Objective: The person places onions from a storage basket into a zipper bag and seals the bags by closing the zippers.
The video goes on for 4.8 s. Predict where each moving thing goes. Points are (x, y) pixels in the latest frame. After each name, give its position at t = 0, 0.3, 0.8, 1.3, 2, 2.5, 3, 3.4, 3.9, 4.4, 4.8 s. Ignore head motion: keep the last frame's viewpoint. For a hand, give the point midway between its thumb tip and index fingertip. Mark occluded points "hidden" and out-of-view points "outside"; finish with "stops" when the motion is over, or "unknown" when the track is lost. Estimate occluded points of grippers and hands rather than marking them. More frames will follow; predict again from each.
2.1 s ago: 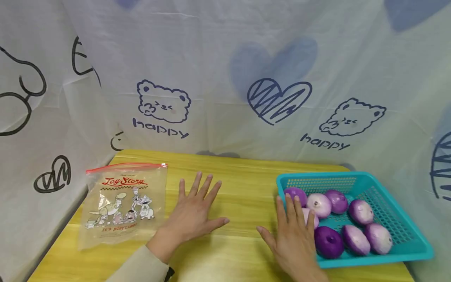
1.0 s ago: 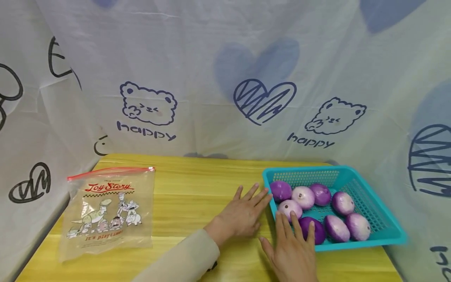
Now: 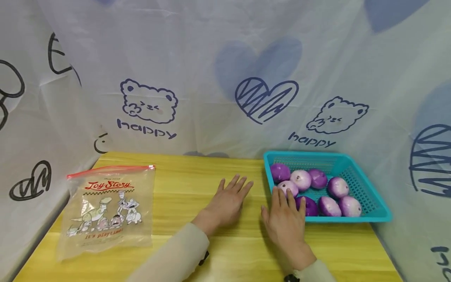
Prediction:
clear Toy Story zipper bag: (108, 210) (108, 210) (110, 210) (131, 208) (166, 219) (167, 218) (172, 217) (168, 218) stops
left hand: (244, 189) (203, 179) (128, 190) (151, 201) (172, 222) (181, 215) (183, 221) (179, 214) (208, 204) (208, 203) (206, 198)
right hand: (266, 194) (265, 192) (263, 186) (262, 186) (262, 186) (262, 186) (262, 187) (258, 189) (232, 208) (225, 213) (224, 210)

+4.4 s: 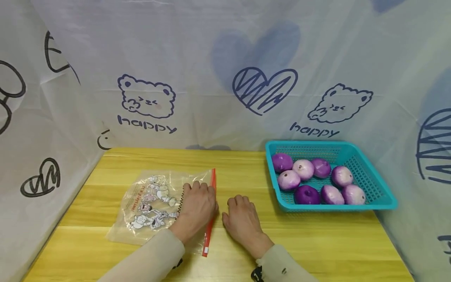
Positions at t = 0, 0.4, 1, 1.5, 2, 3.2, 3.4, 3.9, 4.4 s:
clear Toy Story zipper bag: (166, 209) (168, 209) (186, 198) (186, 201) (187, 207) (190, 212) (190, 212) (189, 211) (186, 208)
left hand: (210, 196) (207, 192) (201, 182) (201, 183) (209, 187) (205, 190) (204, 190) (203, 189) (200, 188)
right hand: (226, 206) (225, 203) (231, 186) (232, 190) (232, 192) (235, 195) (236, 196) (235, 196) (243, 186)

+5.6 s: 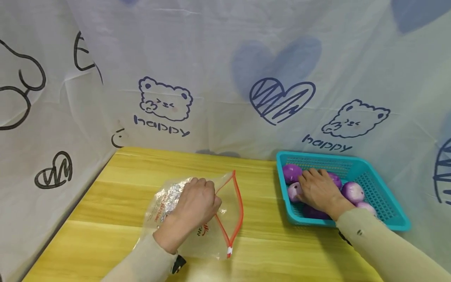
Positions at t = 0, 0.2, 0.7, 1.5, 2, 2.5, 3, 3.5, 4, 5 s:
clear Toy Story zipper bag: (192, 216) (191, 217) (191, 217) (191, 215) (190, 214) (190, 212) (191, 210) (197, 208) (202, 208) (209, 208)
pale purple onion: (297, 193) (297, 193) (298, 193) (300, 184) (299, 172) (287, 167) (259, 177) (237, 195) (237, 204) (224, 204)
right hand: (295, 186) (295, 187) (293, 190) (296, 183) (296, 170) (285, 166) (259, 176) (237, 192) (237, 194) (253, 187)

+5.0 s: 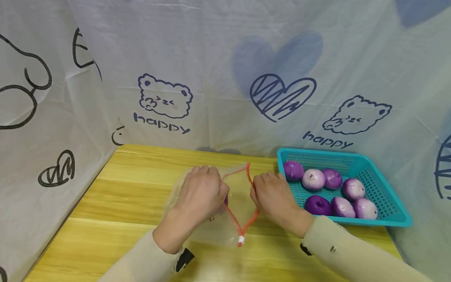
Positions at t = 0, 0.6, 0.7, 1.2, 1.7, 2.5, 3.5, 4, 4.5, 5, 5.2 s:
deep purple onion: (293, 171) (293, 171) (293, 171) (293, 171) (293, 171) (292, 171) (292, 167) (293, 159) (289, 156) (269, 166) (255, 176)
right hand: (253, 184) (250, 182) (250, 181) (251, 182) (280, 167) (290, 166) (291, 166) (293, 159) (288, 159) (270, 168) (257, 176)

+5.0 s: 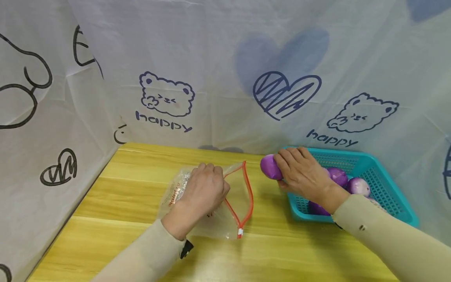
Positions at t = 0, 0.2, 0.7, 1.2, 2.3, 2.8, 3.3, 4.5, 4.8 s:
clear Toy Story zipper bag: (205, 201) (206, 201) (212, 202) (214, 202) (209, 202) (212, 200) (210, 200) stops
deep purple onion: (272, 167) (258, 177) (239, 185) hidden hidden hidden hidden hidden hidden
right hand: (273, 167) (260, 176) (239, 182) (243, 180) (250, 181) (251, 180) (251, 179) (310, 168) (312, 170)

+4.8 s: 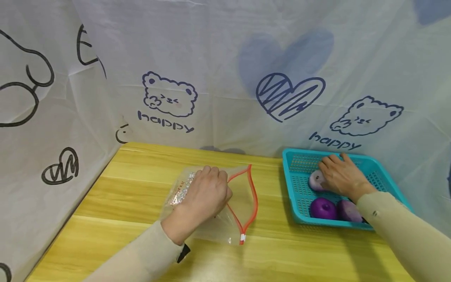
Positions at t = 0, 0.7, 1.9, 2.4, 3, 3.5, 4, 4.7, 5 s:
clear Toy Story zipper bag: (209, 204) (209, 205) (207, 206) (206, 205) (206, 202) (206, 199) stops
white and purple onion: (319, 181) (317, 179) (315, 177) (315, 172) (317, 163) (313, 154) (294, 155) (241, 191) (233, 204)
left hand: (220, 185) (220, 186) (219, 187) (218, 186) (218, 183) (216, 180) (215, 177) (216, 174) (219, 174)
right hand: (315, 173) (314, 178) (312, 177) (312, 172) (312, 164) (309, 154) (292, 156) (240, 190) (232, 200)

